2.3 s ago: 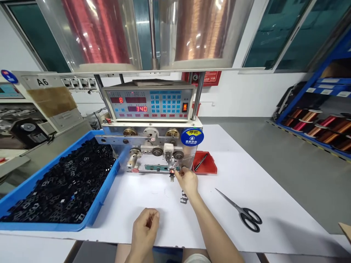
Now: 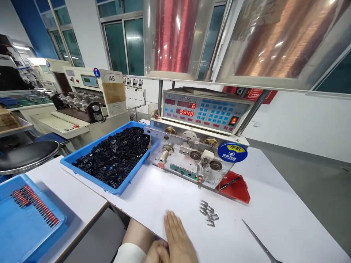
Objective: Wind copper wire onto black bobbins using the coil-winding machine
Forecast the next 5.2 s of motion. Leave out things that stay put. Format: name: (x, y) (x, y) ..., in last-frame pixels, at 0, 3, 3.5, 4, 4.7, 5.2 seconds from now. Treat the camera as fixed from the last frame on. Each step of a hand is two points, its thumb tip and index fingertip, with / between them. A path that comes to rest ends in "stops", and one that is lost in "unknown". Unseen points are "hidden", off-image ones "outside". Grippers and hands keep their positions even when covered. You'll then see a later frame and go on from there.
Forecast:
small metal retaining clip: (199, 186) (199, 186) (199, 186) (199, 186) (202, 177) (205, 170)

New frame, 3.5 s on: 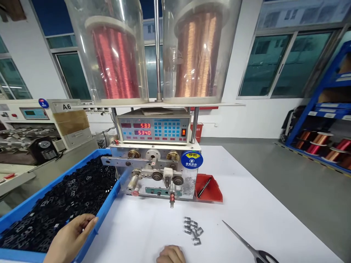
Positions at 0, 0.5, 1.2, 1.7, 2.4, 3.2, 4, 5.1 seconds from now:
black bobbin with red wire: (172, 198) (172, 198) (173, 198) (172, 200) (172, 239) (174, 242) (175, 251) (180, 241)
small metal retaining clip: (172, 205) (172, 205) (171, 194) (171, 186) hidden hidden hidden hidden
U-shaped metal core piece: (197, 242) (197, 242) (197, 242) hidden hidden (196, 243) (180, 255) hidden
left hand: (99, 218)/(96, 224) (119, 209)/(120, 207) (174, 189)/(172, 195) (175, 192)/(172, 198) (171, 234)/(168, 227) (176, 244)/(176, 237) (176, 257)/(177, 243) (180, 239)/(182, 236)

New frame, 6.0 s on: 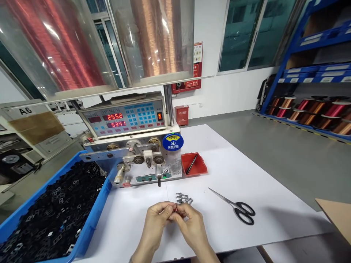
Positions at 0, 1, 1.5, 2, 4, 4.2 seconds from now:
black bobbin with red wire: (175, 208) (167, 217) (163, 219) (160, 224) (135, 214) (135, 214)
black-handled scissors: (235, 206) (235, 206) (238, 209) (196, 218) (230, 205) (230, 205)
left hand: (173, 204)/(175, 206) (171, 202)/(173, 209) (169, 204)/(170, 213) (169, 209)/(169, 216) (75, 197)/(77, 198) (100, 210)/(101, 213)
right hand: (172, 212)/(175, 216) (198, 194)/(196, 189) (248, 215)/(237, 207) (206, 226)/(194, 215) unknown

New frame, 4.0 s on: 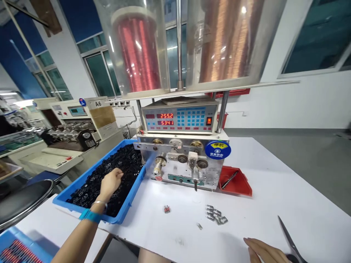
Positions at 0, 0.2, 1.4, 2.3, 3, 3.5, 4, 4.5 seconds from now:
black bobbin: hidden (147, 192) (188, 198) (196, 184) (196, 184) (196, 184) (197, 185) (198, 186)
small metal retaining clip: (200, 226) (200, 226) (200, 226) (203, 227) (196, 190) stops
left hand: (122, 173)/(123, 175) (143, 191)/(141, 194) (191, 206)/(189, 196) (197, 184)/(189, 177) (195, 185)/(190, 178) (189, 180)/(189, 176) (194, 185)/(190, 181) (195, 186)/(191, 184)

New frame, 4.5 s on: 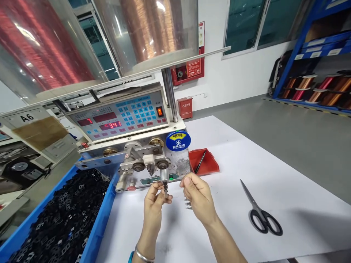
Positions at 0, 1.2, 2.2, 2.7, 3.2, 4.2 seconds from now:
left hand: (165, 188)/(162, 186) (149, 182)/(148, 184) (162, 185)/(157, 192) (158, 179)/(154, 186) (161, 175)/(151, 185) (159, 176)/(152, 180)
right hand: (187, 177)/(182, 187) (171, 190)/(164, 172) (171, 185)/(162, 174) stops

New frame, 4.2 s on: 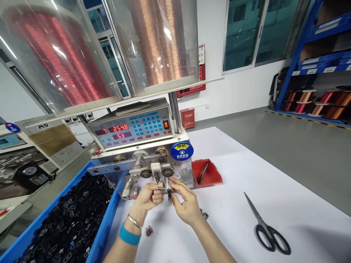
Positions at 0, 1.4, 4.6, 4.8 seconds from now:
black bobbin with red wire: (149, 231) (149, 231) outside outside
left hand: (164, 185)/(156, 188) (150, 199)/(147, 203) outside outside

